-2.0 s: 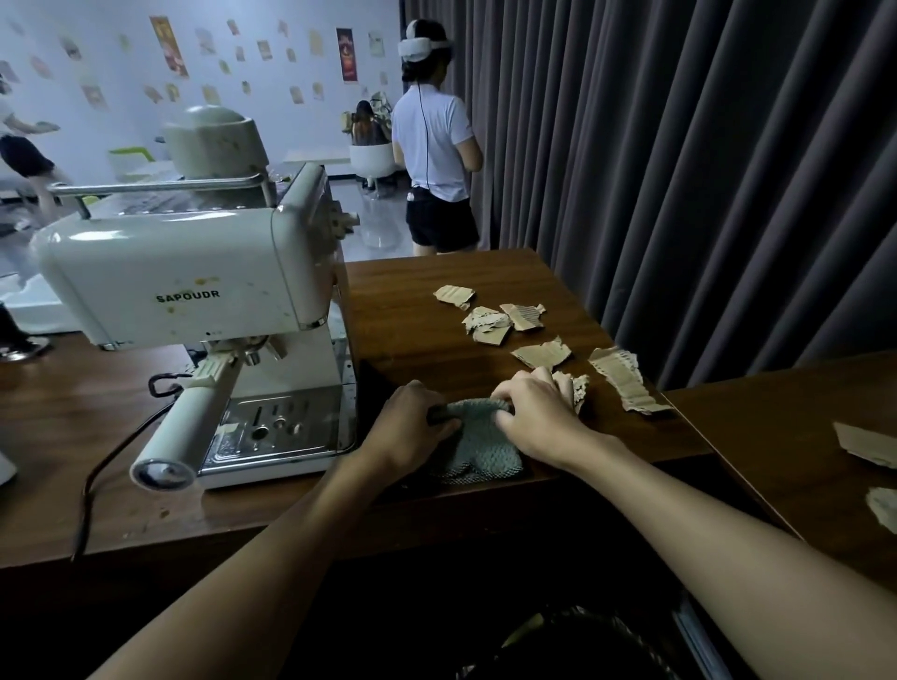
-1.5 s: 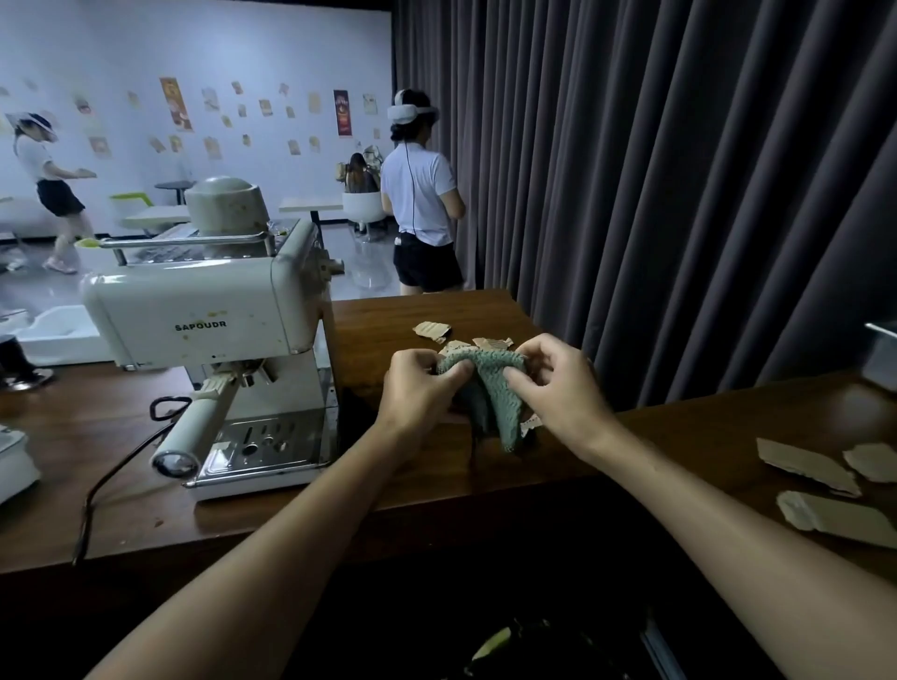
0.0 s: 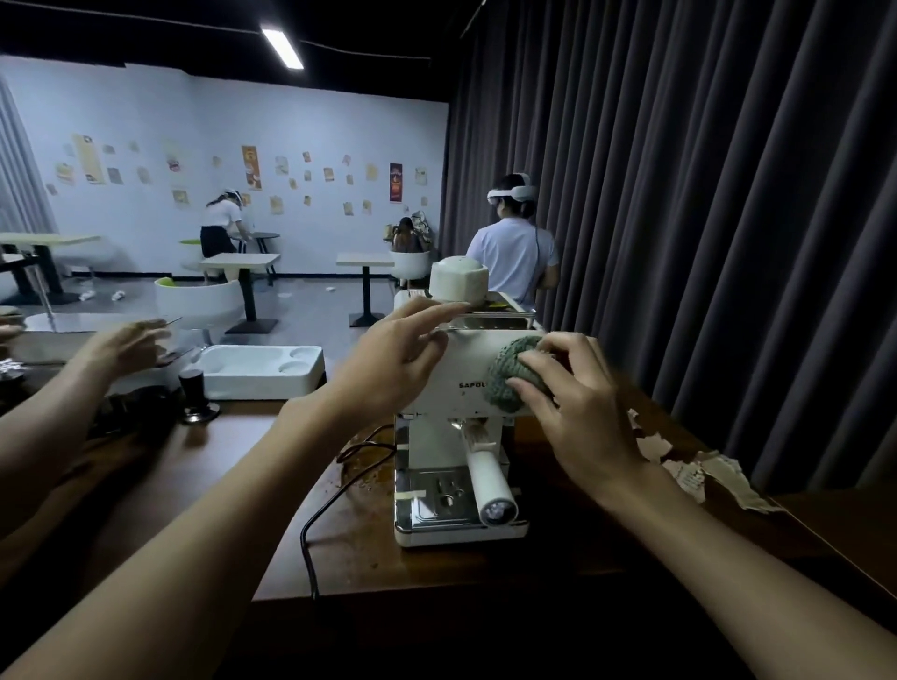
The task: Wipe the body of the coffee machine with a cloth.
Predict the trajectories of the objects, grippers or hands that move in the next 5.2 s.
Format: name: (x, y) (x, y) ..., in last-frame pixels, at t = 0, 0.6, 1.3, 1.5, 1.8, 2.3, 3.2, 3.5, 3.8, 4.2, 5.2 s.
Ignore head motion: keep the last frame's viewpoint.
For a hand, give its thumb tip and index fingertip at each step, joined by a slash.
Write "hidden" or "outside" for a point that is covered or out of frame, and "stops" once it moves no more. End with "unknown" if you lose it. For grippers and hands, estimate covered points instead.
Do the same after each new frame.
green knitted cloth: (516, 373) (492, 361) (478, 365) (466, 367) (475, 366) (451, 367) (464, 393) (432, 400) (486, 398) (491, 381) (429, 356)
left hand: (445, 333)/(474, 306) (417, 330)/(455, 309) (417, 317)/(452, 306) (423, 325)/(450, 302) (422, 344)/(435, 303) (402, 335)/(433, 300) (408, 338)/(430, 303) (407, 339)/(429, 304) (407, 337)/(427, 305) (409, 339)/(431, 303) (399, 325)/(429, 301)
right hand: (519, 377)/(529, 355) (498, 362)/(498, 325) (486, 364)/(498, 330) (471, 368)/(486, 359) (484, 377)/(495, 354) (463, 374)/(469, 350) (465, 397)/(490, 389) (425, 401)/(455, 391) (484, 405)/(507, 398) (497, 386)/(506, 364) (424, 357)/(433, 324)

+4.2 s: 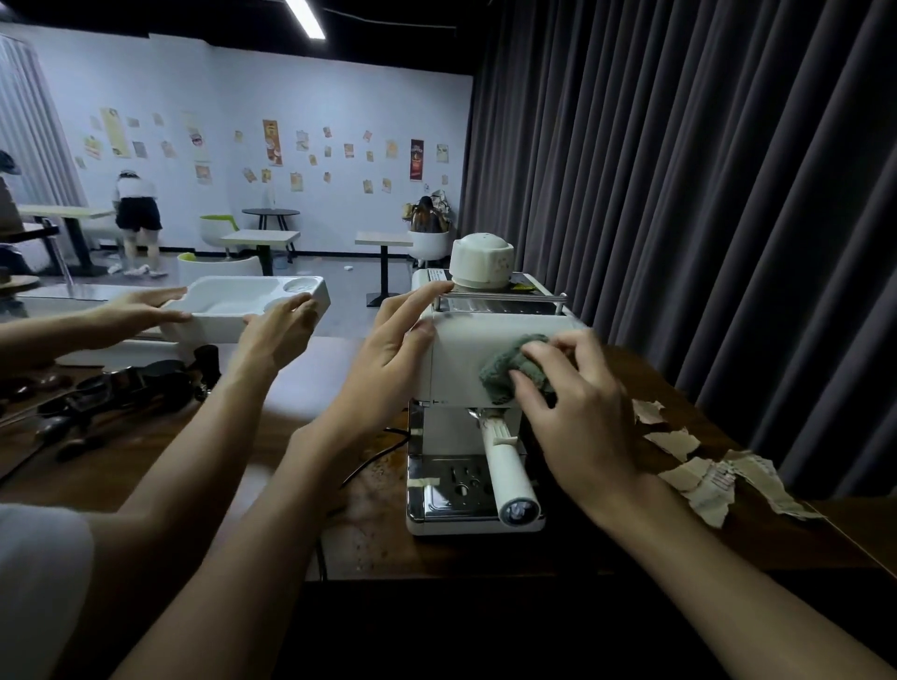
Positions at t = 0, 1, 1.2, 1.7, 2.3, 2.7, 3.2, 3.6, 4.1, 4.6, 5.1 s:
green knitted cloth: (514, 369) (449, 340) (498, 347) (507, 359) (474, 391) (497, 380) (513, 360) (571, 347) (600, 351) (585, 349) (560, 347)
white espresso machine: (481, 393) (481, 393) (481, 393) (481, 393) (481, 393) (481, 393) (481, 393) (484, 395) (476, 389) (489, 396) (506, 408)
left hand: (428, 321)/(452, 282) (417, 305)/(451, 280) (425, 312)/(454, 282) (423, 309)/(453, 285) (441, 323)/(460, 288) (446, 325)/(458, 284) (446, 324)/(459, 284) (532, 326)/(529, 273) (487, 294)/(478, 291) (510, 311)/(486, 310) (475, 315)/(463, 315)
right hand: (521, 375)/(532, 351) (443, 341)/(454, 305) (501, 350)/(511, 317) (508, 369)/(520, 332) (479, 397)/(486, 368) (499, 379)/(506, 348) (518, 365)/(523, 322) (569, 351)/(580, 303) (599, 345)/(605, 318) (583, 347)/(592, 309) (560, 344)/(573, 321)

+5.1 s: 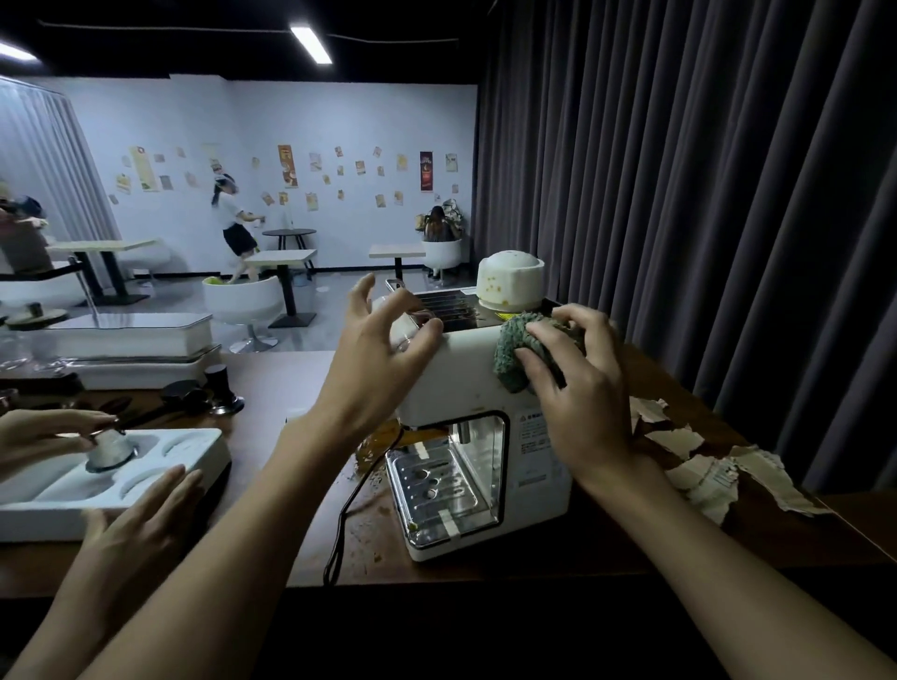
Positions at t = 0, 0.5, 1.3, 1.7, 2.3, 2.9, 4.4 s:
green knitted cloth: (527, 351) (512, 351) (450, 362) (433, 367) (430, 391) (465, 389) (518, 337)
left hand: (439, 323)/(430, 324) (426, 311)/(428, 299) (405, 321)/(419, 287) (401, 324)/(421, 292) (408, 326)/(421, 293) (412, 328)/(419, 293) (456, 335)/(442, 288)
right hand: (526, 348)/(539, 324) (513, 361)/(520, 324) (439, 364)/(451, 334) (428, 366)/(438, 338) (428, 388)/(435, 363) (463, 390)/(471, 367) (498, 331)/(518, 299)

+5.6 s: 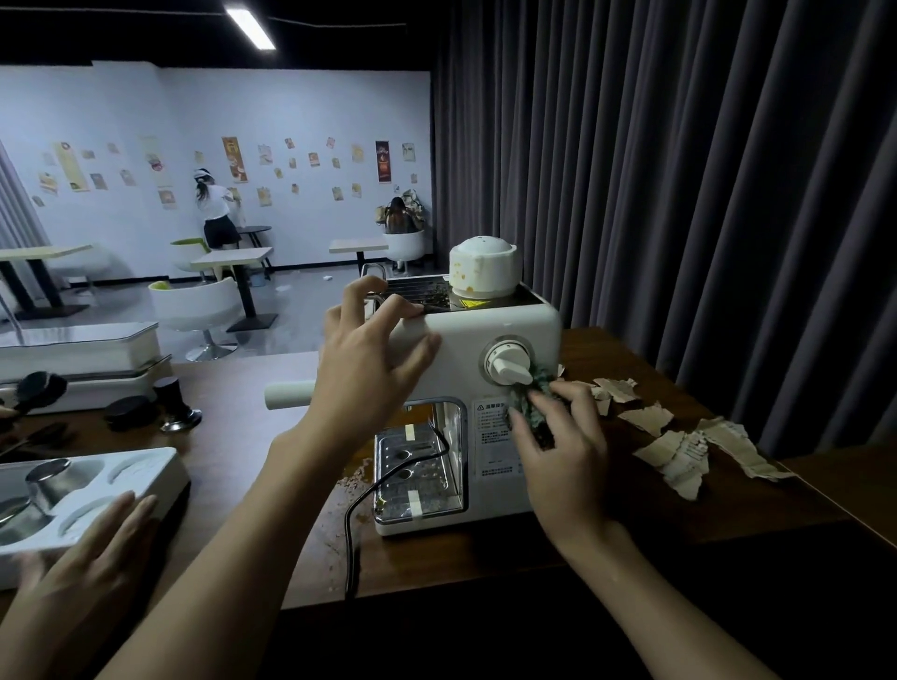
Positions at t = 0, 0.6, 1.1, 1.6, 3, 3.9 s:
green knitted cloth: (535, 402) (489, 405) (507, 416) (492, 429) (496, 460) (523, 483)
left hand: (437, 337)/(420, 320) (429, 344)/(420, 316) (433, 348)/(420, 315) (440, 367)/(418, 316) (435, 376)/(418, 312) (430, 380)/(417, 313)
right hand: (522, 416)/(534, 388) (484, 419)/(487, 386) (484, 429)/(508, 395) (482, 435)/(490, 412) (482, 475)/(489, 457) (507, 496)/(520, 474)

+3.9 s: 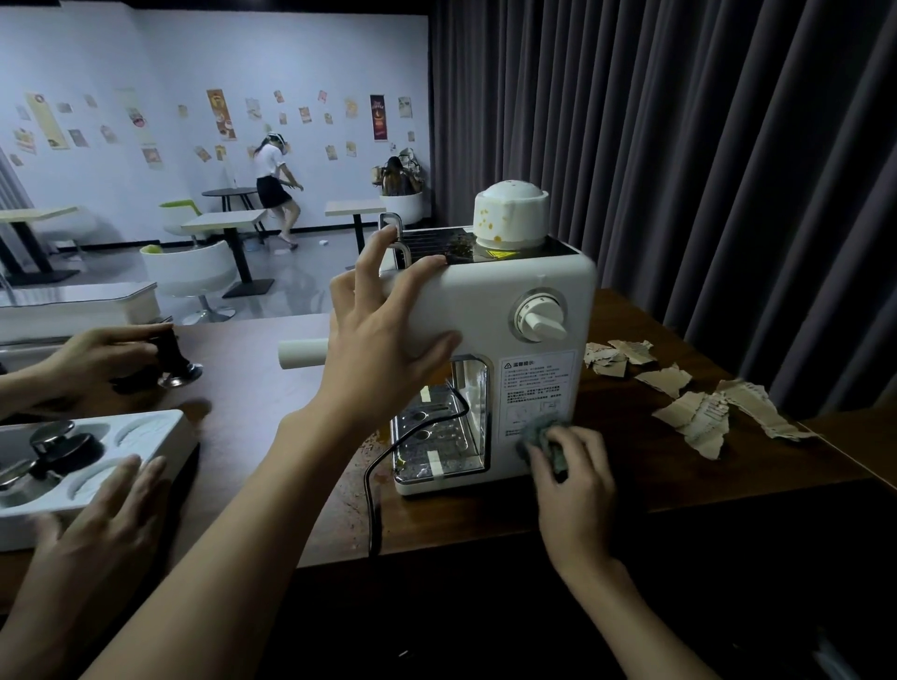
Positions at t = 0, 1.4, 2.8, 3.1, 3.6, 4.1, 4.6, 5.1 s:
green knitted cloth: (547, 443) (421, 480) (551, 457) (515, 454) (500, 467) (428, 490) (482, 483) (533, 458)
left hand: (457, 336)/(442, 264) (452, 342)/(440, 265) (430, 356)/(418, 275) (484, 448)/(484, 429) (476, 452)/(476, 435) (430, 333)/(422, 266) (429, 329)/(426, 274) (427, 328)/(426, 277)
right hand: (530, 456)/(544, 433) (406, 515)/(418, 499) (540, 453)/(554, 424) (526, 449)/(540, 431) (478, 485)/(486, 434) (418, 506)/(427, 486) (487, 498)/(491, 467) (526, 455)/(548, 446)

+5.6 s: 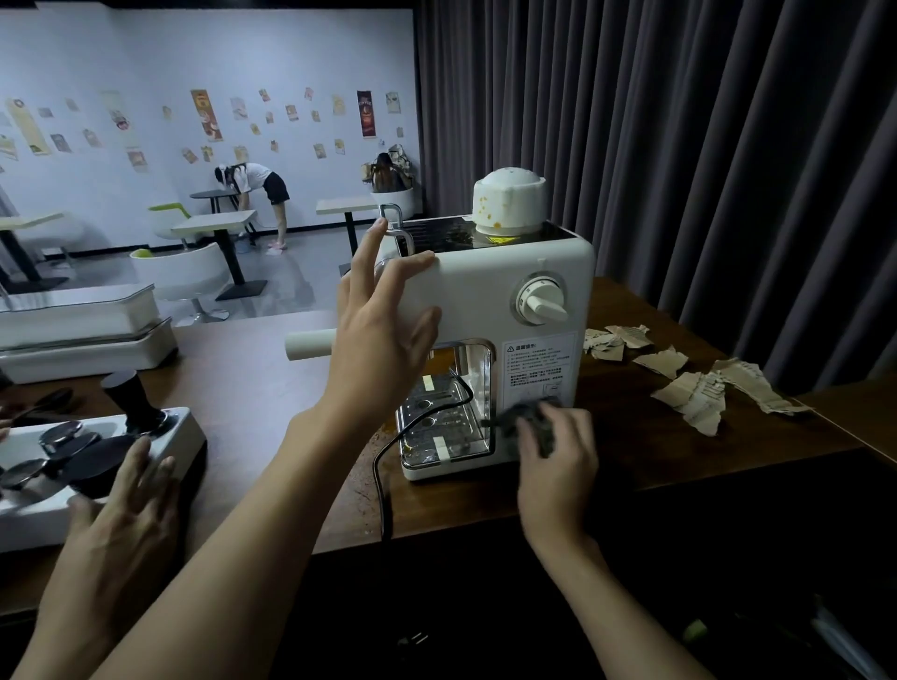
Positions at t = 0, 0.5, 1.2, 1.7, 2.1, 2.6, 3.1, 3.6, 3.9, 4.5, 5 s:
green knitted cloth: (530, 425) (529, 408) (536, 358) (579, 320) (589, 266) (559, 263) (507, 264) (479, 286) (465, 301) (410, 319) (467, 257)
left hand: (432, 314)/(428, 265) (432, 317)/(429, 265) (432, 316)/(426, 265) (433, 316)/(429, 266) (431, 318)/(425, 265) (432, 318)/(427, 266) (430, 312)/(429, 259) (419, 319)/(411, 244) (394, 327)/(404, 254) (347, 270)/(392, 249) (389, 255)/(370, 214)
right hand: (521, 423)/(537, 402) (521, 403)/(531, 395) (524, 352)/(543, 341) (578, 334)/(587, 304) (580, 272)/(588, 243) (535, 270)/(556, 230) (507, 297)/(502, 269) (491, 308)/(482, 271) (474, 331)/(469, 291) (423, 339)/(409, 313) (484, 289)/(469, 248)

